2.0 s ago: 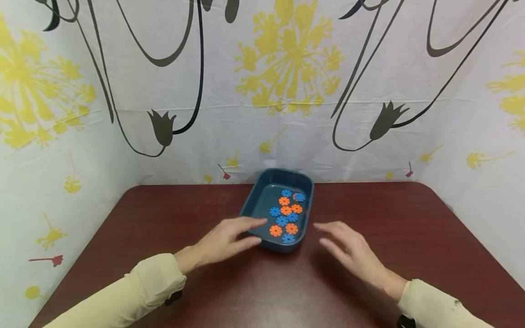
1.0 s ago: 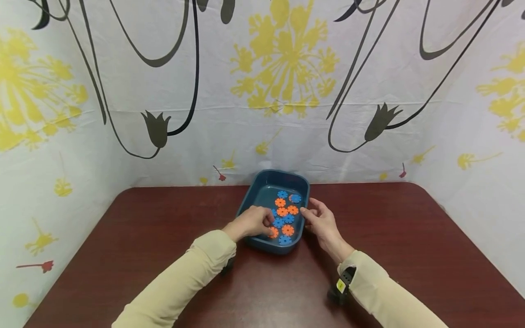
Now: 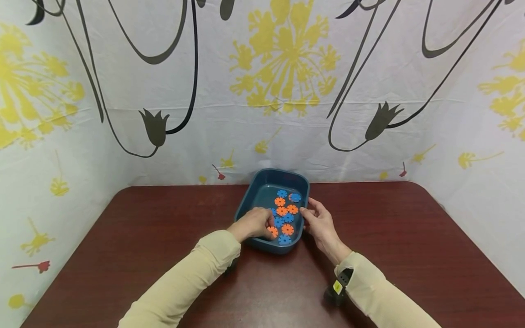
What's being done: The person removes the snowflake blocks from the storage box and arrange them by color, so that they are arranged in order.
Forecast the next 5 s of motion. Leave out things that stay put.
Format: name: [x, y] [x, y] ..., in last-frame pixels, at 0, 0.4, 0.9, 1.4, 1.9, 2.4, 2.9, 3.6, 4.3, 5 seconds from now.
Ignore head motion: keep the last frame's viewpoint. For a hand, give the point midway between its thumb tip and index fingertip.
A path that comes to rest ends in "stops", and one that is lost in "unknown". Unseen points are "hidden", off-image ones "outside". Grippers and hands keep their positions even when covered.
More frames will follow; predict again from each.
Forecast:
orange snowflake block: [272, 231] [272, 231] [273, 228] [275, 204] [240, 190] [215, 201] [207, 209] [206, 211] stops
left hand: [277, 233] [278, 232] [280, 229] [279, 204] [243, 189] [219, 201] [211, 207] [209, 211] [217, 203] [282, 212]

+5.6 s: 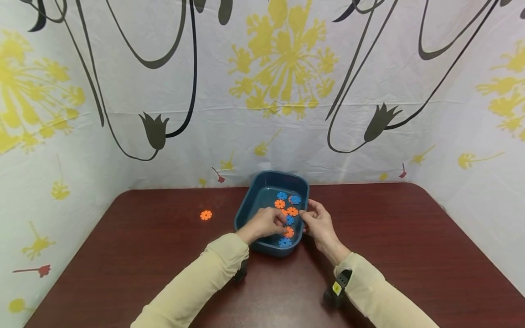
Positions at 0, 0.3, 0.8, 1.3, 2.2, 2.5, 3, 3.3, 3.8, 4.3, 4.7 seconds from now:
orange snowflake block: [289, 232] [288, 232] [288, 232] [288, 233] [289, 232] [288, 226] [272, 198] [247, 192] [209, 200] [188, 214] [188, 216]
left hand: [292, 229] [294, 232] [293, 232] [292, 232] [293, 231] [294, 225] [275, 198] [251, 192] [212, 199] [191, 212] [192, 214]

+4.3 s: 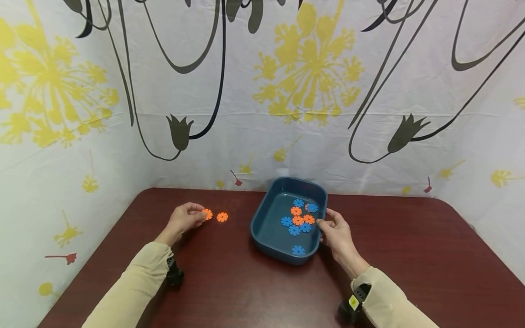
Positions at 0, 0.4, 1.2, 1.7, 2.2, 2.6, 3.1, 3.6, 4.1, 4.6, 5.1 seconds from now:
left hand: [209, 212] [209, 214] [209, 217] [209, 216] [251, 203] [292, 205] [303, 214] [304, 217] stops

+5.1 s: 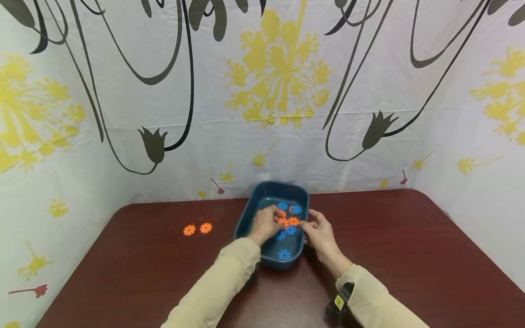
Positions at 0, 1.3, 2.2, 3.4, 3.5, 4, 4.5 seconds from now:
orange snowflake block: [283, 222] [278, 211] [237, 206] [175, 227] [174, 228] stops
left hand: [288, 222] [283, 209] [241, 205] [178, 224] [177, 226] [175, 228] [174, 230]

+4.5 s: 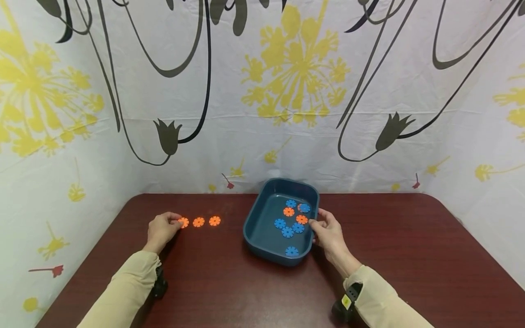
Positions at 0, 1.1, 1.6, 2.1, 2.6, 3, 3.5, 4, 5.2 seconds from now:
orange snowflake block: [302, 220] [302, 220] [302, 220] [302, 220] [302, 220] [305, 221] [302, 219] [303, 219] [294, 207]
left hand: [185, 222] [219, 207] [279, 204] [304, 209] [309, 212] [307, 214] [307, 216] [307, 218] [299, 205]

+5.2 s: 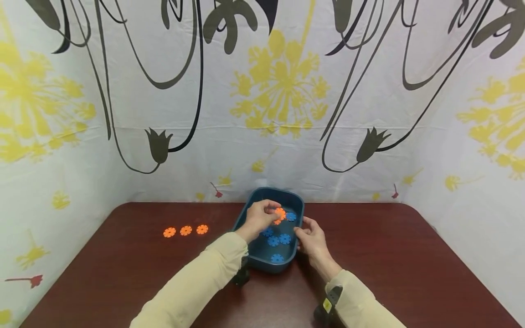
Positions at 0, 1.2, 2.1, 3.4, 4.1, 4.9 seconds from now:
orange snowflake block: [280, 214] [191, 213] [153, 229] stops
left hand: [285, 212] [195, 212] [157, 228] [159, 225] [235, 205] [274, 208]

